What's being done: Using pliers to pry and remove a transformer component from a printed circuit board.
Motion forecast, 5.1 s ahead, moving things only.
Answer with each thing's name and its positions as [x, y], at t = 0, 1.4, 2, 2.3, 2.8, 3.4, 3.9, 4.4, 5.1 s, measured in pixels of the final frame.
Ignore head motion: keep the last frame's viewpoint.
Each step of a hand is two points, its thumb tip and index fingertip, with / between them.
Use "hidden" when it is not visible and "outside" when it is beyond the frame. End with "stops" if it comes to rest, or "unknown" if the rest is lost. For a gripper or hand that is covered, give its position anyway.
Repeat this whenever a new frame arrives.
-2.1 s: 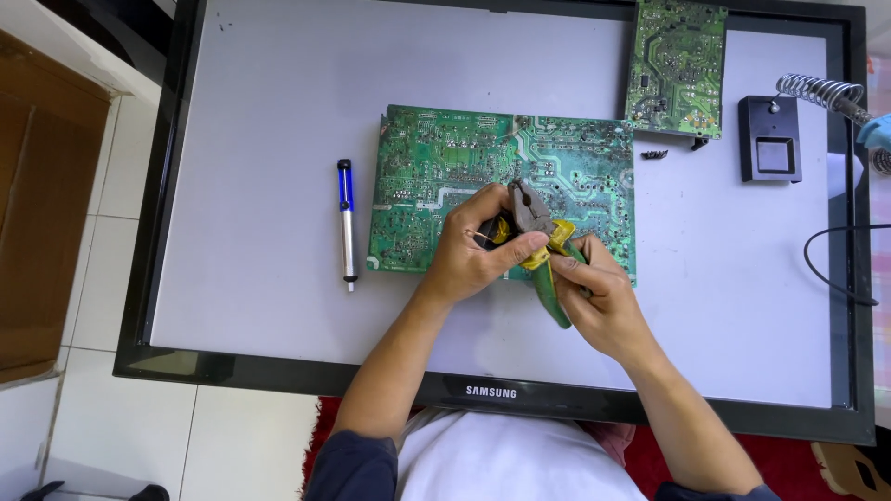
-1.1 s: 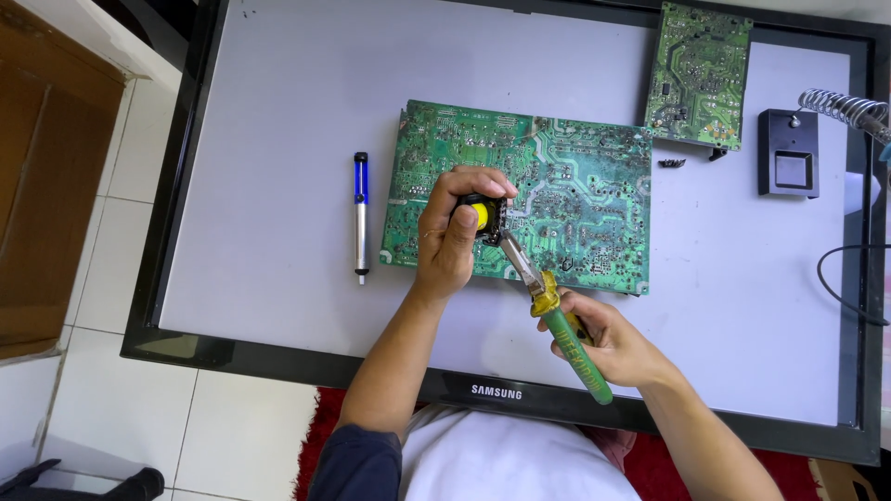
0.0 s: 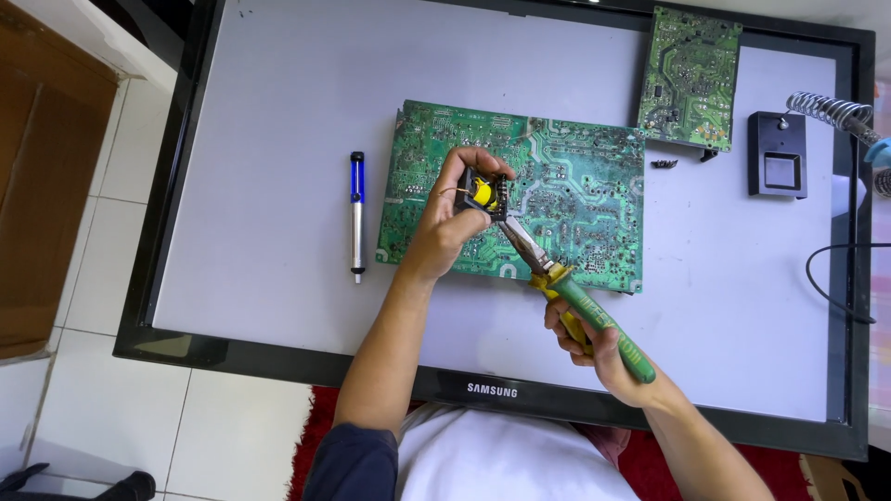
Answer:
pliers with green and yellow handles: [553, 281] [529, 284] [554, 243] [557, 248] [558, 237] [548, 226] [538, 220] [552, 227] [522, 262]
small black and yellow transformer: [483, 193] [485, 208] [469, 197] [465, 219] [470, 224] [466, 218] [453, 216] [478, 221] [473, 222]
left hand: [487, 221]/[492, 169] [482, 198]/[504, 196] [477, 194]/[475, 143] [505, 220]/[499, 227] [467, 174]/[500, 201] [470, 172]/[493, 189] [456, 164]/[485, 190] [477, 181]/[481, 226] [459, 200]/[481, 199]
right hand: [621, 333]/[551, 325] [544, 369]/[532, 283] [570, 286]/[587, 226] [603, 267]/[593, 215] [588, 262]/[601, 220] [578, 234]/[581, 196] [558, 220]/[564, 186] [566, 287]/[558, 250] [538, 333]/[502, 292]

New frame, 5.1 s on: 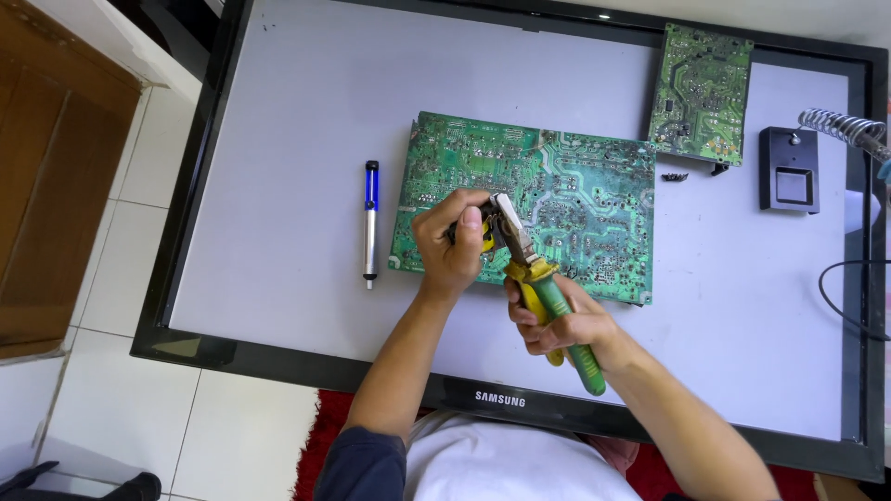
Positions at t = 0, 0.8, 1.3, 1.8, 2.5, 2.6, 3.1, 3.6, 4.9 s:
pliers with green and yellow handles: [532, 271] [556, 255] [783, 163] [596, 220] [599, 211] [597, 217] [643, 193] [617, 250] [578, 279]
small black and yellow transformer: [484, 231] [492, 232] [498, 240] [521, 241] [533, 235] [536, 232] [545, 233] [522, 228] [494, 237]
left hand: [470, 210]/[492, 209] [494, 190]/[507, 220] [509, 196]/[523, 237] [528, 211]/[551, 215] [546, 223]/[558, 210] [552, 229]/[561, 207] [551, 251]/[555, 209] [537, 243]/[543, 211] [509, 211]/[510, 241]
right hand: [547, 342]/[511, 301] [549, 314]/[575, 275] [753, 200]/[800, 190] [580, 265]/[568, 230] [572, 235]/[582, 205] [571, 232]/[588, 205] [576, 236]/[598, 206] [619, 284]/[587, 248] [575, 294]/[600, 250]

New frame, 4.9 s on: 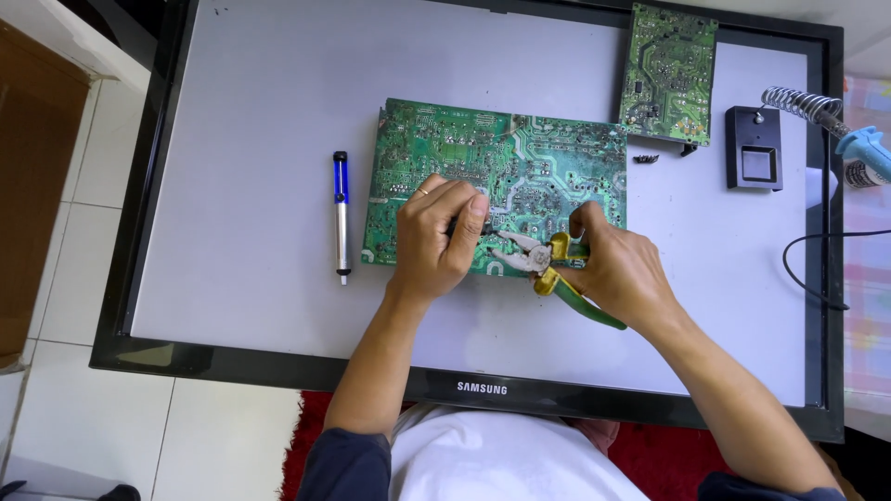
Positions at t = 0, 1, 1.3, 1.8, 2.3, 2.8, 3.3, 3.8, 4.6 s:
pliers with green and yellow handles: [554, 264] [527, 254] [538, 251] [539, 266] [543, 245] [546, 251] [546, 216] [520, 187] [523, 218]
small black and yellow transformer: [466, 225] [470, 217] [461, 214] [467, 226] [470, 214] [470, 212] [473, 199] [447, 181] [457, 199]
left hand: [480, 198]/[483, 229] [451, 175]/[478, 204] [452, 170]/[468, 208] [485, 195]/[483, 222] [473, 178]/[491, 205] [519, 235]/[504, 197] [516, 206]/[487, 178] [486, 169]/[464, 168] [440, 170]/[473, 174]
right hand: [551, 280]/[575, 235] [519, 310]/[547, 249] [538, 297]/[559, 244] [544, 311]/[559, 256] [539, 286]/[557, 208] [547, 286]/[556, 268] [553, 261]/[566, 213] [554, 218]/[550, 167] [527, 275]/[528, 236]

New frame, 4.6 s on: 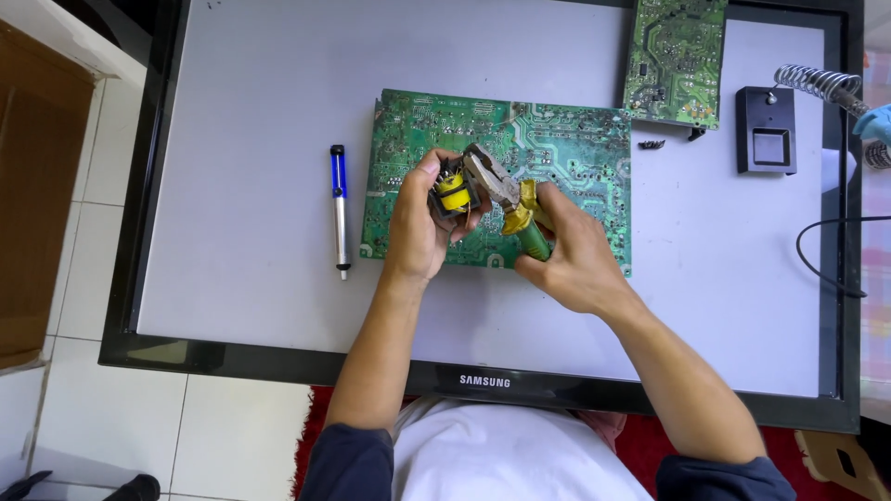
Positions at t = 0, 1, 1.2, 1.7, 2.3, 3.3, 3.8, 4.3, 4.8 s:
pliers with green and yellow handles: [522, 210] [522, 247] [536, 227] [694, 190] [664, 191] [664, 205] stops
small black and yellow transformer: [454, 192] [449, 220] [456, 203] [447, 185] [442, 183] [463, 192] [481, 208] [484, 220] [485, 207]
left hand: [436, 163]/[470, 166] [423, 186]/[473, 216] [433, 166]/[476, 192] [430, 155]/[458, 166] [425, 147]/[459, 162] [449, 157]/[488, 172] [457, 165]/[512, 187] [469, 169]/[520, 205] [467, 173]/[511, 189]
right hand: [528, 268]/[528, 228] [540, 329]/[490, 279] [536, 304]/[501, 255] [673, 229]/[707, 204] [685, 204]/[688, 199] [676, 217]/[689, 209] [502, 215]/[506, 173] [514, 197]/[505, 191] [501, 201]/[512, 198]

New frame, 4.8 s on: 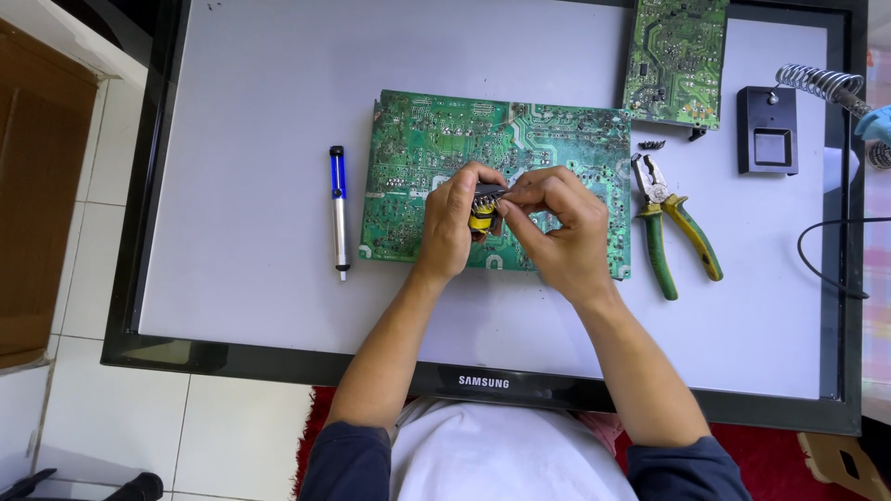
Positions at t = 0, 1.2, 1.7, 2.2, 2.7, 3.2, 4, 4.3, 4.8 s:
left hand: [465, 174]/[509, 190] [464, 179]/[497, 194] [451, 170]/[496, 190] [470, 179]/[505, 204] [457, 173]/[500, 200] [456, 165]/[498, 192] [452, 160]/[494, 182] [450, 158]/[494, 179] [450, 156]/[509, 179]
right hand: [500, 203]/[511, 199] [500, 227]/[505, 226] [498, 216]/[500, 199] [505, 193]/[502, 196] [502, 196]/[502, 190] [497, 199]/[511, 168] [663, 154]/[671, 146] [681, 160]/[665, 154] [508, 208]/[508, 177]

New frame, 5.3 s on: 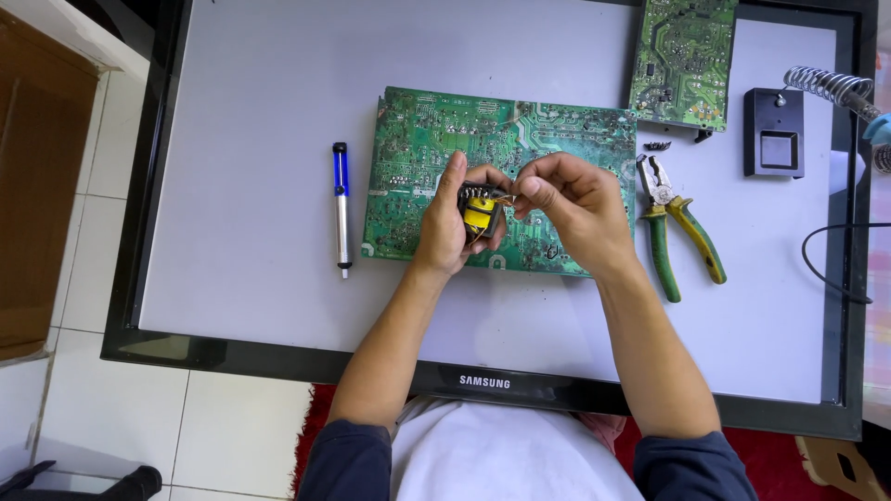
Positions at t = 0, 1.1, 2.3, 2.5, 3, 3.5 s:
left hand: [454, 156]/[514, 192] [467, 171]/[527, 179] [480, 221]/[500, 188] [475, 219]/[503, 182] [488, 198]/[513, 168] [476, 193]/[508, 177]
right hand: [523, 183]/[518, 186] [537, 189]/[527, 180] [524, 231]/[521, 226] [538, 207]/[536, 192] [511, 213]/[509, 199] [486, 235]/[520, 236]

